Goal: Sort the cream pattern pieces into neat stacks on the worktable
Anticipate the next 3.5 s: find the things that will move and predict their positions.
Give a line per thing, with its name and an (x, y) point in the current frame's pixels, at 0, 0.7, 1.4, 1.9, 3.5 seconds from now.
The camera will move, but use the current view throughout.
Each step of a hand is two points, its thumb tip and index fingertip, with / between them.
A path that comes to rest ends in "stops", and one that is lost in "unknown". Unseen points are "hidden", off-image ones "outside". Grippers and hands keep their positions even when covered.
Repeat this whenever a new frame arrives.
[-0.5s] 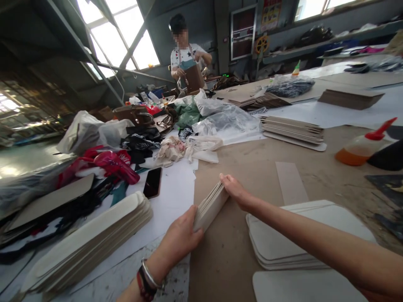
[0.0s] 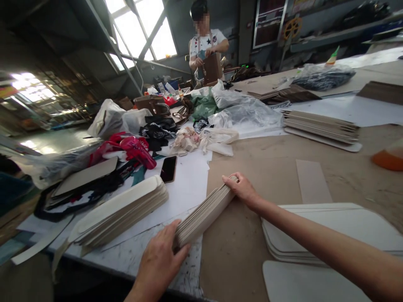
bundle of long cream pattern pieces: (205, 215) (201, 220) (191, 220) (102, 199) (140, 224)
left hand: (182, 240)/(180, 219) (186, 245)/(182, 230) (157, 249)/(153, 238) (54, 210)/(68, 206) (101, 246)/(107, 243)
right hand: (224, 176)/(229, 180) (217, 183)/(218, 181) (214, 203)/(214, 195) (131, 179)/(137, 179) (166, 194)/(171, 197)

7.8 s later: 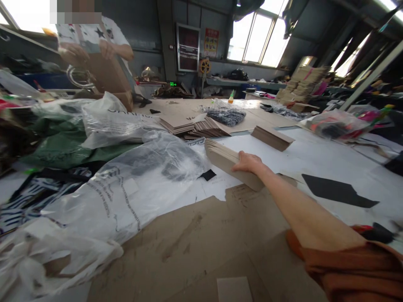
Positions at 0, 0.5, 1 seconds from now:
uneven stack of cream pattern pieces: (233, 164) (240, 172) (175, 225)
right hand: (232, 169)/(239, 157) (234, 175)/(246, 167) (194, 255)/(203, 217)

